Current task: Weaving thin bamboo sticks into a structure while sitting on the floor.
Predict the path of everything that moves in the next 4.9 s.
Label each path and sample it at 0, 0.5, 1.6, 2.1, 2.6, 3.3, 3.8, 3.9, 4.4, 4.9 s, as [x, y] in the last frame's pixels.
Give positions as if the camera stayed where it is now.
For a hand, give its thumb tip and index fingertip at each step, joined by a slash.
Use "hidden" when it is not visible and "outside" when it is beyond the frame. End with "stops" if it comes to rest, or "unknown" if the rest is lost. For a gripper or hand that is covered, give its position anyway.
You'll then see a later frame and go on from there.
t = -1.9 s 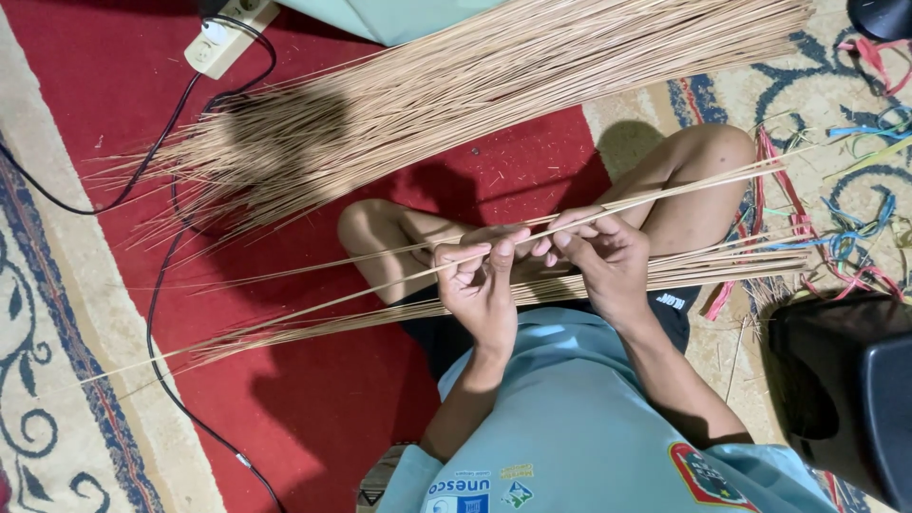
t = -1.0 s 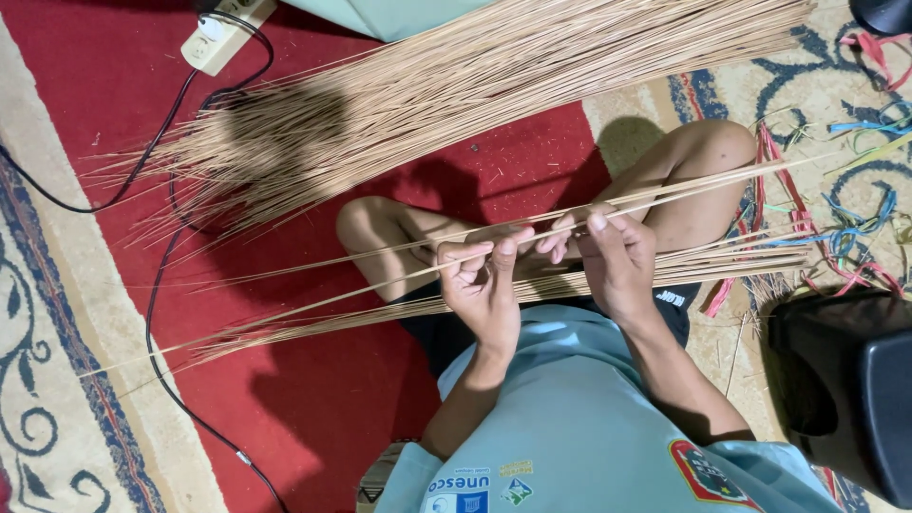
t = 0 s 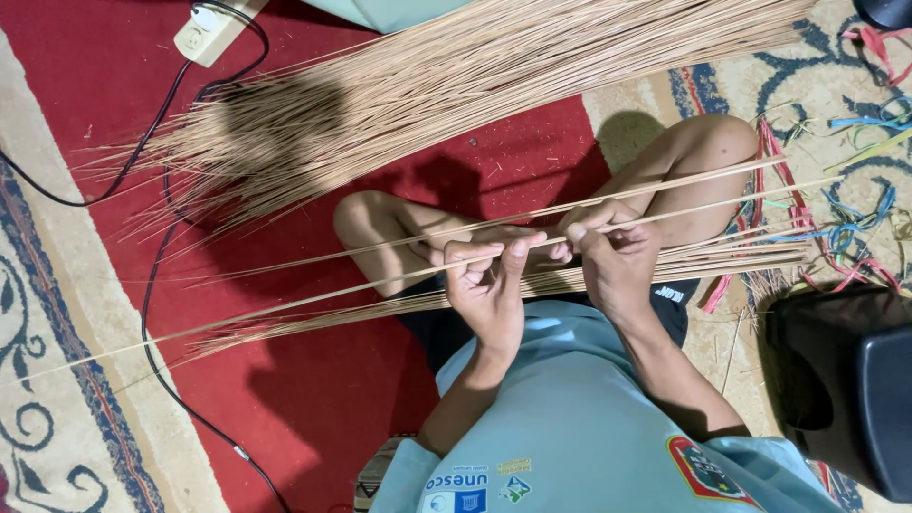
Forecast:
thin bamboo stick: [456, 264] [457, 261] [465, 264] [470, 263] stops

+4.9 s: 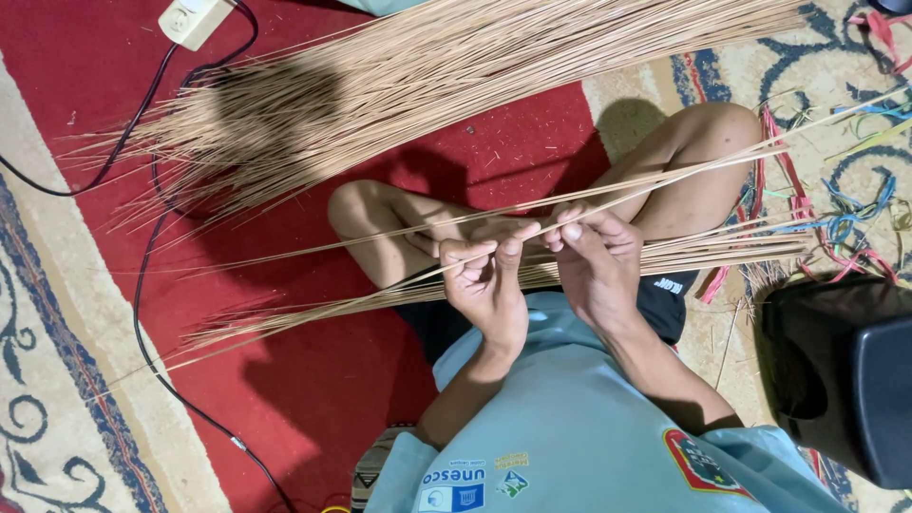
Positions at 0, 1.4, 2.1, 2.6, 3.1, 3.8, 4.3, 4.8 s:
thin bamboo stick: [473, 256] [402, 241] [349, 259] [339, 265] [337, 268] [326, 238] [338, 267] [334, 268]
left hand: [515, 237]/[497, 247] [516, 217]/[487, 221] [515, 221]/[472, 227] [514, 228]/[488, 233] [527, 223]/[498, 222] [497, 227]/[479, 224] stops
right hand: [564, 226]/[560, 215] [580, 203]/[581, 187] [616, 200]/[606, 182] [627, 201]/[594, 208] [618, 202]/[595, 206] [597, 224]/[569, 218] [588, 225]/[596, 203] [568, 224]/[577, 214]

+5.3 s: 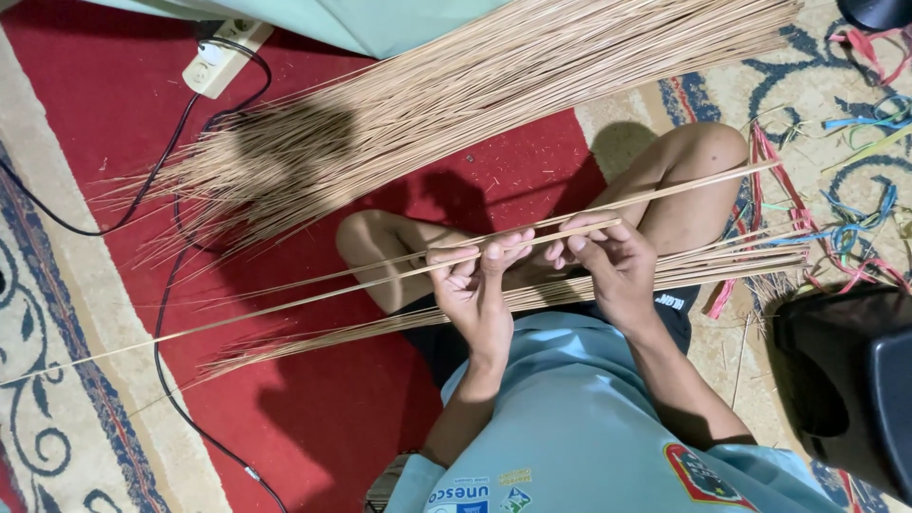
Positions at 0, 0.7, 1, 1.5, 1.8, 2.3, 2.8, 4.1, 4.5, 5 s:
thin bamboo stick: [328, 294] [338, 290] [338, 294] [335, 304] [336, 304] [336, 301] [341, 291] [468, 246] [471, 245] [476, 248]
left hand: [494, 244]/[475, 251] [497, 244]/[478, 251] [513, 245]/[491, 251] [496, 250]/[475, 255] [491, 250]/[473, 254] [488, 248]/[471, 255] [526, 243]/[484, 243] [404, 249]/[409, 248] [417, 250]/[417, 286] [463, 254]/[467, 250]
right hand: [571, 237]/[564, 223] [558, 239]/[548, 231] [593, 217]/[580, 228] [591, 226]/[580, 210] [561, 239]/[553, 227] [564, 236]/[551, 232] [561, 236]/[558, 231] [739, 162]/[778, 156] [731, 161]/[760, 154] [592, 223]/[588, 214]

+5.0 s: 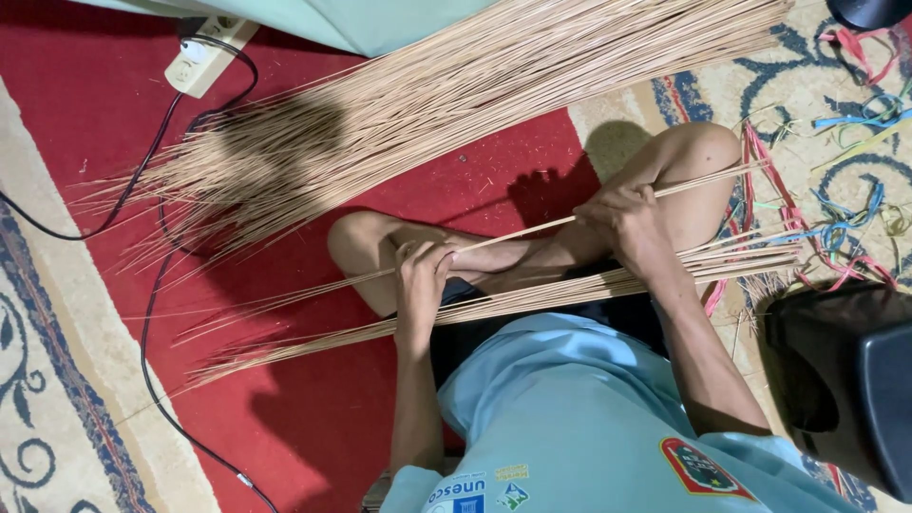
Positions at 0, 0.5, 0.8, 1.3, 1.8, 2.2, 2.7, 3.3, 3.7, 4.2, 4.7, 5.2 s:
thin bamboo stick: hidden hidden hidden [532, 95] [541, 83] [562, 134] [569, 195] [645, 215] [648, 218] [630, 194] [616, 201] [609, 197]
left hand: [455, 255]/[459, 251] [444, 192]/[438, 180] [422, 163]/[416, 145] [411, 140]/[399, 130] [341, 134]/[314, 136] [343, 179]/[306, 153] [318, 236]/[307, 217] [481, 234]/[493, 225] [473, 240]/[498, 232] [470, 247]/[481, 240] [448, 252]/[455, 254] [453, 272]/[454, 264]
right hand: [584, 222]/[579, 213] [545, 150]/[541, 139] [505, 137]/[501, 106] [503, 100]/[499, 98] [519, 86]/[515, 78] [636, 50]/[662, 39] [710, 146]/[700, 150] [562, 209]/[571, 182] [540, 210]/[531, 207] [531, 220]/[524, 222] [512, 233]/[516, 232] [519, 228]/[521, 233]

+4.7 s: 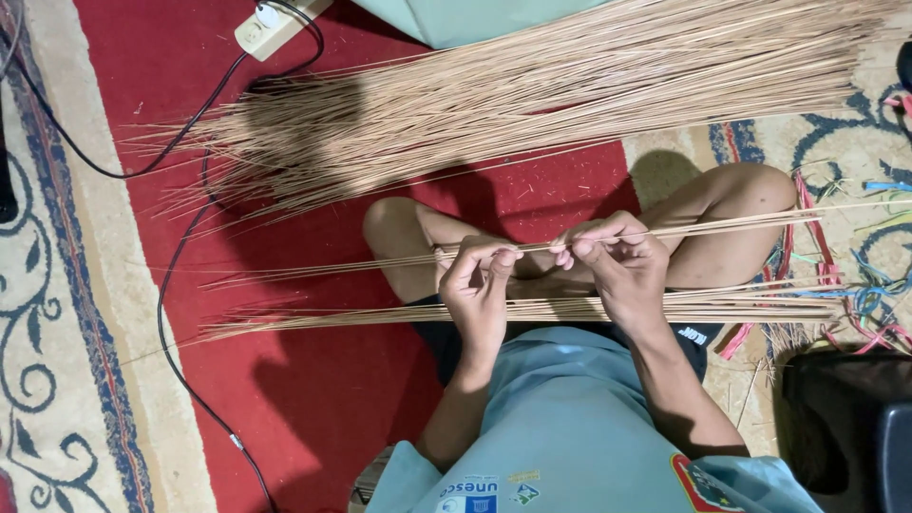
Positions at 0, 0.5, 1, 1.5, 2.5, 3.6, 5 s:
thin bamboo stick: [691, 225] [688, 220] [691, 229] [692, 232] [693, 234] [696, 245] [696, 242]
left hand: [511, 248]/[516, 251] [517, 268]/[518, 260] [497, 259]/[501, 258] [493, 262]/[502, 267] [514, 269]/[515, 264] [526, 266]/[525, 263] [491, 273]/[508, 277]
right hand: [575, 241]/[579, 240] [583, 236]/[582, 243] [571, 246]/[575, 248] [563, 254]/[565, 256] [565, 259]/[572, 262] [558, 261]/[565, 267] [556, 262]/[560, 272]

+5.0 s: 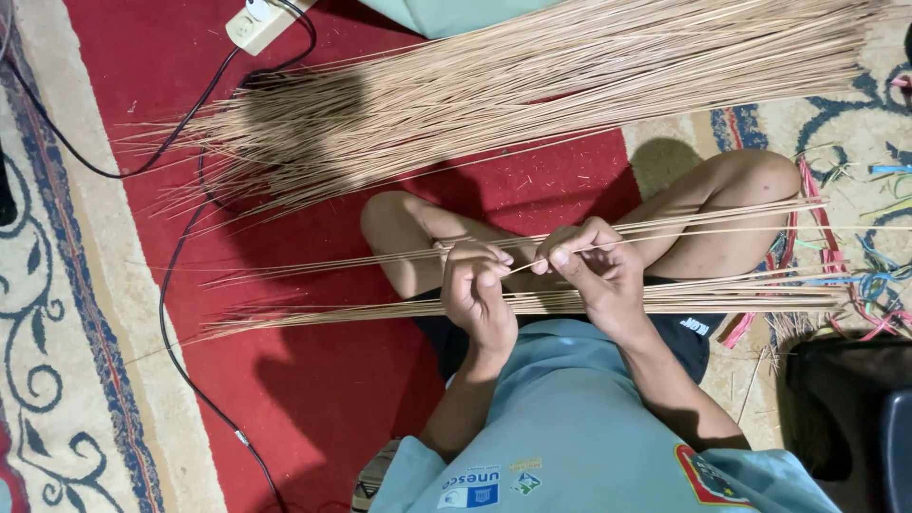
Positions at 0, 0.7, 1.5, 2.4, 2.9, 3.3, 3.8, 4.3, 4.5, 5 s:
thin bamboo stick: [695, 232] [702, 230] [688, 247] [691, 262] [717, 232] [681, 275] [689, 231] [699, 246] [699, 229] [694, 246]
left hand: [487, 268]/[505, 270] [526, 275]/[521, 248] [519, 259]/[519, 254] [525, 259]/[527, 259] [518, 263]/[529, 263] [494, 259]/[517, 260] [494, 274]/[516, 273] [515, 261]/[529, 256] [516, 247]/[536, 248] [510, 256]/[529, 258]
right hand: [553, 255]/[557, 265] [555, 249]/[560, 258] [571, 248]/[568, 265] [556, 252]/[556, 269] [581, 237]/[574, 256] [533, 269]/[536, 264] [596, 232]/[568, 254] [586, 241]/[574, 250] [568, 242]/[560, 256] [600, 240]/[584, 255]

